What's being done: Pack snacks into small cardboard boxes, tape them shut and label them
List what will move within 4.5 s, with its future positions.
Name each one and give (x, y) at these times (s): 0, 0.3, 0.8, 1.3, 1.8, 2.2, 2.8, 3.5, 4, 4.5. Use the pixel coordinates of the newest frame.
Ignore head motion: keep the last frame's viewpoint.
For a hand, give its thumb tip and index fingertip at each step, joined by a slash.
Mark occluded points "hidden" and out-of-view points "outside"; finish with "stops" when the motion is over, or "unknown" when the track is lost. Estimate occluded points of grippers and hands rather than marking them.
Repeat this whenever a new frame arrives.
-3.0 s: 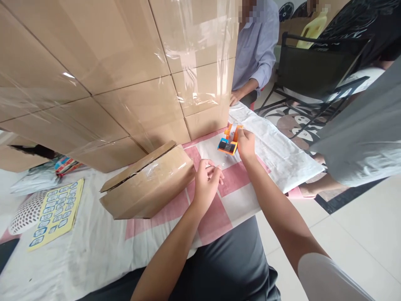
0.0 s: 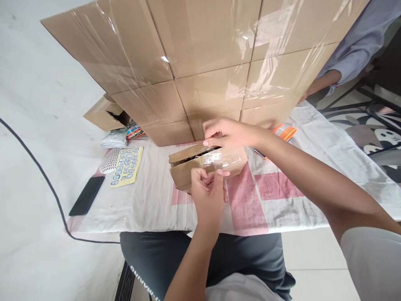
yellow label sticker sheet: (127, 166) (127, 166) (127, 166) (127, 166) (127, 166) (129, 166) (117, 171) (132, 200) (133, 215) (146, 221)
strip of clear tape: (214, 159) (210, 159) (210, 161) (206, 154) (207, 159) stops
left hand: (219, 168)/(204, 180) (218, 169)/(209, 177) (214, 172)/(210, 169) (223, 183)/(219, 163) (143, 182)/(135, 176) (123, 180)/(108, 181) (98, 187)/(103, 188) (108, 223)/(113, 226) (129, 202)/(126, 193) (106, 210)/(111, 208)
right hand: (203, 144)/(216, 148) (204, 149)/(214, 152) (206, 149)/(212, 148) (206, 148)/(215, 144) (217, 134)/(217, 135) (159, 230)/(153, 239) (142, 185)/(142, 189) (133, 176)/(137, 182) (120, 191)/(133, 199) (126, 204)/(137, 210)

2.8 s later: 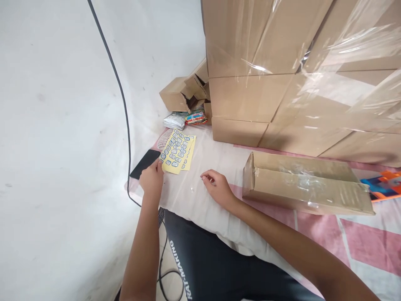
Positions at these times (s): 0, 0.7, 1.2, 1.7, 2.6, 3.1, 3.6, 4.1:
yellow label sticker sheet: (175, 152) (188, 187) (194, 206) (201, 216) (180, 153) (190, 152) stops
small blue and white label sticker: hidden hidden hidden (180, 191) (167, 214) (264, 246) (361, 204) (340, 202)
left hand: (160, 162)/(161, 164) (165, 201)/(166, 204) (194, 192)/(193, 182) (175, 192)/(177, 191) (166, 214)/(164, 213) (256, 246)/(256, 247) (288, 207)/(307, 181) (283, 198)/(293, 171)
right hand: (203, 178)/(201, 181) (203, 168)/(199, 173) (196, 181)/(198, 190) (193, 194)/(196, 202) (188, 148)/(192, 139) (265, 251)/(259, 248) (373, 205)/(356, 208) (345, 201)/(337, 205)

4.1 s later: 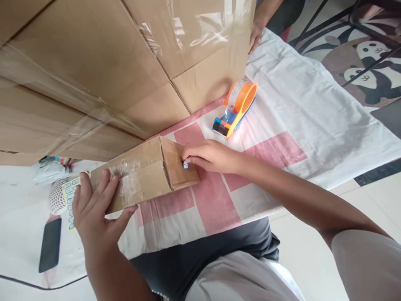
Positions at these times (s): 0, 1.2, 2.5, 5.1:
small cardboard box: (145, 174) (150, 190) (150, 189) (273, 28)
small blue and white label sticker: (186, 164) (193, 185) (194, 181) hidden
left hand: (140, 200)/(117, 176) (140, 207)/(128, 185) (145, 207)/(131, 183) (126, 198)/(121, 187)
right hand: (187, 161)/(187, 167) (191, 187)/(192, 167) (193, 197)/(190, 168) (272, 75)/(274, 67)

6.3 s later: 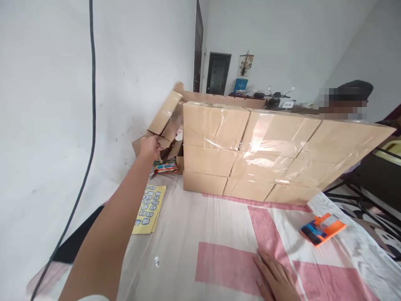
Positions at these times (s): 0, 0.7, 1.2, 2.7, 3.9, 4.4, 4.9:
small cardboard box: hidden outside (249, 253) (257, 250) hidden hidden (240, 250)
red snack bag: (165, 167) (165, 167) (165, 167) (165, 167) (172, 165) (200, 184) (259, 224)
right hand: (259, 277)/(253, 258) outside/(259, 249) (281, 285)/(272, 245) (278, 280)/(269, 253) unknown

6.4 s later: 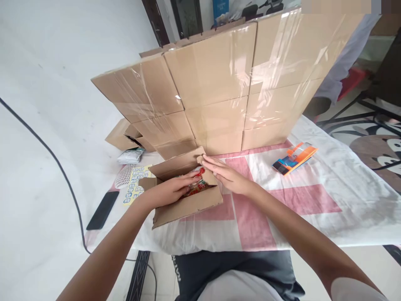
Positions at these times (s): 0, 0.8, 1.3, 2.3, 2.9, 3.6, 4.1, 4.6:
orange and blue tape dispenser: (294, 159) (294, 159) (294, 159) (263, 164) (261, 175) (263, 165) (262, 171) (273, 161)
small cardboard box: (185, 191) (193, 193) (194, 185) stops
left hand: (190, 187)/(202, 178) (175, 214)/(175, 195) (205, 198)/(203, 178) (203, 196)/(202, 177) (258, 210)/(250, 189) (257, 189)/(258, 190) (256, 194)/(243, 195) (253, 197)/(241, 200)
right hand: (215, 173)/(203, 163) (221, 178)/(218, 158) (225, 178)/(216, 163) (269, 161)/(266, 168) (270, 181)/(266, 184) (268, 165)/(266, 171) (269, 156)/(271, 170) (286, 151)/(275, 161)

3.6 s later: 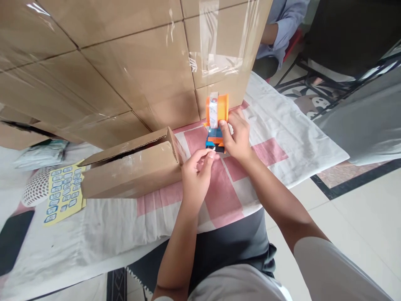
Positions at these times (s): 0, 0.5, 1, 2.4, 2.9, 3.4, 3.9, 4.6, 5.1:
orange and blue tape dispenser: (217, 123) (219, 133) (230, 119) (211, 132) stops
small cardboard box: (133, 167) (133, 167) (133, 167) (124, 184) (136, 173) (134, 173) (134, 177) stops
yellow label sticker sheet: (65, 192) (65, 192) (65, 192) (65, 192) (65, 192) (65, 192) (65, 192) (58, 195) (93, 237)
strip of clear tape: hidden (214, 160) (218, 155) (119, 184) (134, 161) (132, 160) (137, 157) (129, 168) (129, 168)
left hand: (214, 153)/(216, 154) (215, 159)/(202, 164) (213, 163)/(200, 170) (133, 201)/(117, 213) (149, 174)/(126, 154) (150, 178)/(146, 162) (146, 183)/(150, 169) (36, 214)/(29, 229) outside
right hand: (222, 120)/(222, 130) (224, 112)/(228, 129) (241, 103)/(233, 119) (120, 157)/(130, 168) (139, 139)/(143, 149) (148, 131)/(140, 105) (142, 136)/(149, 126) (179, 200)/(171, 208) (115, 237)/(118, 219)

